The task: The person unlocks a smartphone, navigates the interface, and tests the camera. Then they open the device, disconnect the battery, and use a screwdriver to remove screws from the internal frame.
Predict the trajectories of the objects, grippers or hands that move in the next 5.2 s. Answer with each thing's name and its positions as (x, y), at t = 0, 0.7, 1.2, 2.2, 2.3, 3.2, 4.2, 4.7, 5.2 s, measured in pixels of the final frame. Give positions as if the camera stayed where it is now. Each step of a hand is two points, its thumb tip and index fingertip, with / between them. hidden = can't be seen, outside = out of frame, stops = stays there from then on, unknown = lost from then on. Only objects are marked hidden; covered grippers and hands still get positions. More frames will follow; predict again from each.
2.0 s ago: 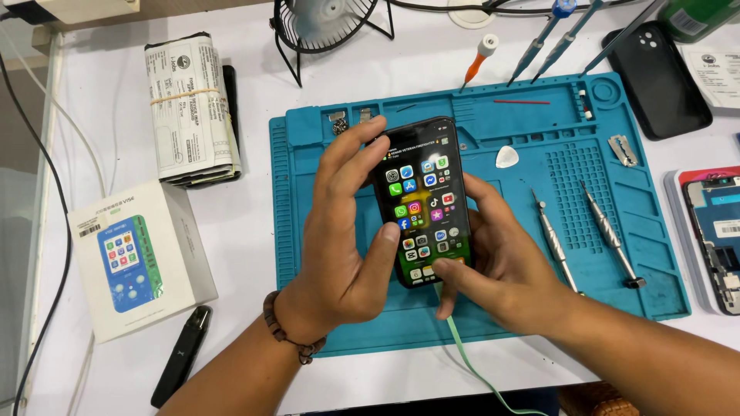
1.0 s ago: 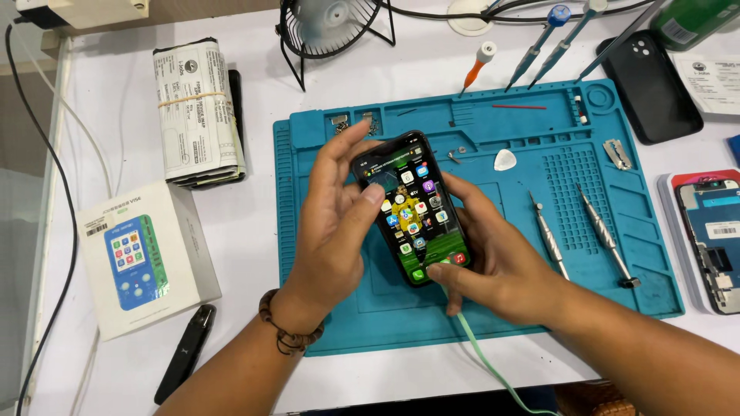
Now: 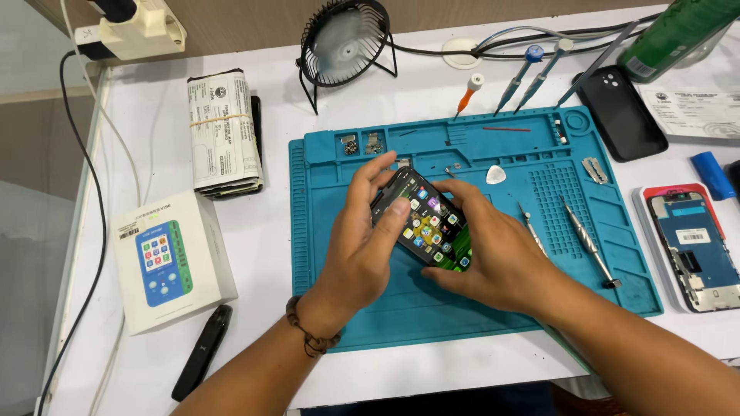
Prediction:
black smartphone: (424, 222) (414, 258) (426, 288) (428, 287) (427, 287) (430, 289) (435, 279) (409, 294) (387, 300)
mint green charging cable: (563, 346) (600, 331) (630, 320) (617, 315) hidden hidden (571, 323) stops
left hand: (403, 209)/(400, 163) (420, 317)/(392, 210) (392, 330)/(387, 263) (392, 325)/(387, 268) (392, 326)/(387, 269) (388, 284)/(387, 252) (370, 259)/(389, 247) (360, 262)/(355, 289) (347, 265)/(343, 292)
right hand: (428, 283)/(439, 191) (448, 307)/(424, 225) (465, 327)/(436, 253) (468, 323)/(447, 253) (469, 322)/(448, 253) (479, 270)/(456, 254) (506, 260)/(503, 214) (339, 245)/(296, 235) (172, 318)/(106, 221)

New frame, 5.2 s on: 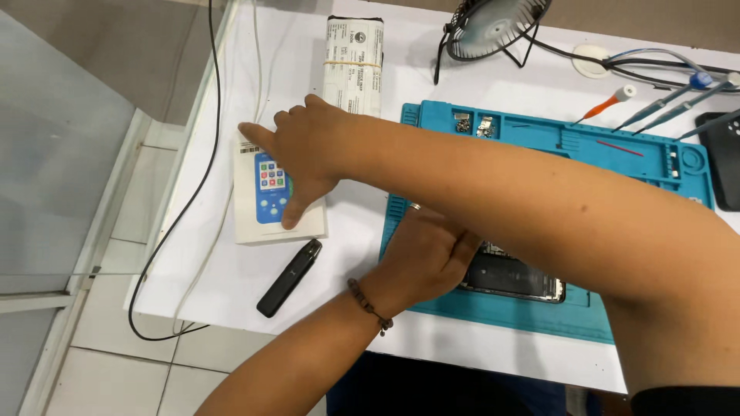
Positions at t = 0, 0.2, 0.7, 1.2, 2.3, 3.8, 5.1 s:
black smartphone: (511, 275) (508, 272) (506, 273) (512, 260) (529, 278) (555, 258) (534, 252)
white box with blue device picture: (277, 187) (277, 189) (259, 190) (277, 121) (269, 163) (448, 171) (453, 168)
left hand: (480, 233)/(459, 257) (474, 228)/(464, 264) (479, 232)/(472, 256) (481, 232)/(482, 247) (477, 242)/(482, 249) (498, 229)/(485, 227) (474, 238)/(478, 213)
right hand: (285, 238)/(242, 132) (284, 238)/(272, 142) (273, 225)/(248, 136) (296, 99)/(289, 71) (308, 161)/(333, 118) (486, 176)/(498, 146) (573, 250)/(576, 228)

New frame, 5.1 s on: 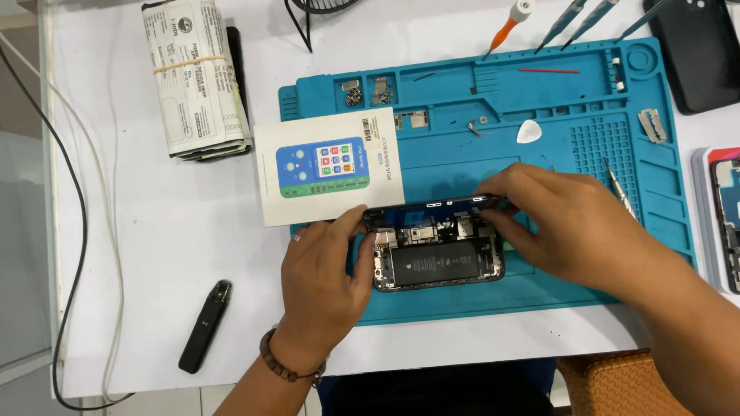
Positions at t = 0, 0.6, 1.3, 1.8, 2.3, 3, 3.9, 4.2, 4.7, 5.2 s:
small metal bracket: (473, 128) (473, 128) (473, 128) (473, 128) (473, 128) (473, 128) (472, 127) (478, 156) (492, 221) (513, 323)
left hand: (371, 242)/(364, 215) (370, 238)/(366, 220) (370, 237)/(364, 219) (369, 235)/(360, 217) (369, 237)/(358, 217) (368, 239)/(357, 219) (351, 245)/(343, 232) (356, 246)/(348, 230) (346, 245)/(344, 233) (491, 343)/(497, 339)
right hand: (491, 225)/(488, 200) (493, 222)/(490, 203) (491, 221)/(486, 200) (485, 227)/(476, 185) (489, 225)/(477, 182) (494, 230)/(487, 172) (482, 137)/(484, 126) (480, 135)/(485, 133) (524, 134)/(523, 136) (548, 342)/(524, 320)

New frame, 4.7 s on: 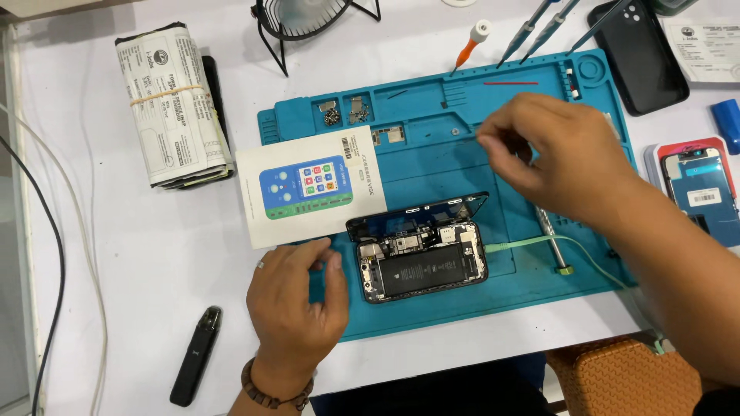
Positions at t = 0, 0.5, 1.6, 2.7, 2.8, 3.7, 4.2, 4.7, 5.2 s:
mint green charging cable: (572, 240) (572, 240) (572, 240) (572, 240) (572, 240) (572, 240) (636, 301) (495, 251) (631, 293)
small metal bracket: (469, 225) (500, 329) (474, 294) hidden hidden hidden (460, 278) stops
left hand: (333, 262)/(329, 251) (476, 345)/(482, 340) (464, 316)/(463, 313) (444, 298)/(432, 271) (444, 297)/(433, 271) (450, 298)/(437, 264) (451, 299)/(437, 267) (450, 299)/(440, 283) (450, 300)/(436, 276)
right hand: (491, 145)/(490, 147) (528, 338)/(505, 320) (473, 309)/(473, 286) (444, 257)/(444, 241) (444, 257)/(445, 241) (452, 266)/(447, 254) (498, 259)/(496, 243) (501, 266)/(496, 250) (499, 260)/(499, 250)

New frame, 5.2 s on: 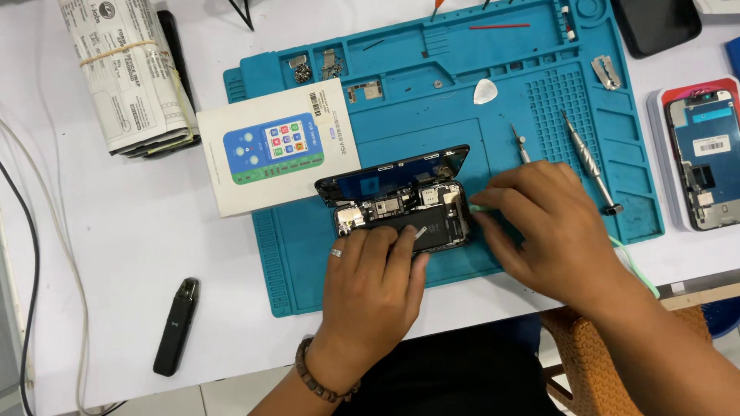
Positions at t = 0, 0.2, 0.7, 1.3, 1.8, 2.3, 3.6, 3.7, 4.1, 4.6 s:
mint green charging cable: (622, 250) (594, 228) stops
left hand: (427, 262)/(413, 238) (426, 259)/(413, 235) (417, 260)/(411, 237) (404, 239)/(401, 260) (409, 246)/(405, 251) (418, 250)/(417, 262) (413, 252)/(408, 227) stops
right hand: (479, 219)/(478, 208) (431, 245)/(442, 225) (419, 232)/(429, 231) (419, 247)/(426, 230) (425, 237)/(432, 238) (427, 258)/(437, 234) (418, 215)/(419, 198) stops

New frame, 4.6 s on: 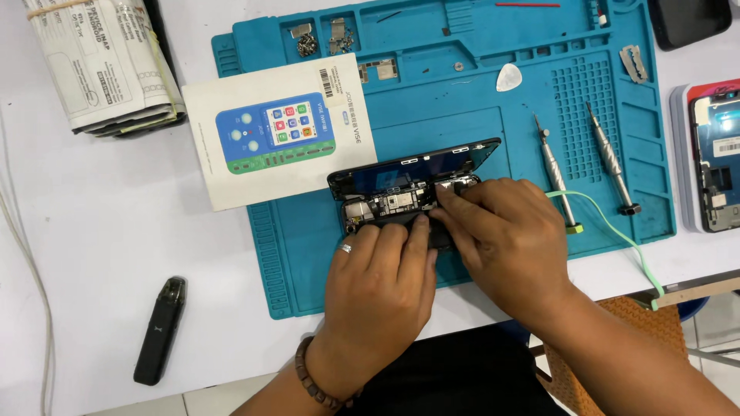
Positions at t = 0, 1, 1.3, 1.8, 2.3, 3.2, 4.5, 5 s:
left hand: (434, 256)/(425, 227) (436, 256)/(427, 227) (439, 252)/(430, 223) (451, 250)/(433, 215) (453, 248)/(436, 214) (458, 254)/(435, 216) stops
right hand: (440, 213)/(440, 197) (437, 213)/(443, 198) (459, 219)/(447, 209) stops

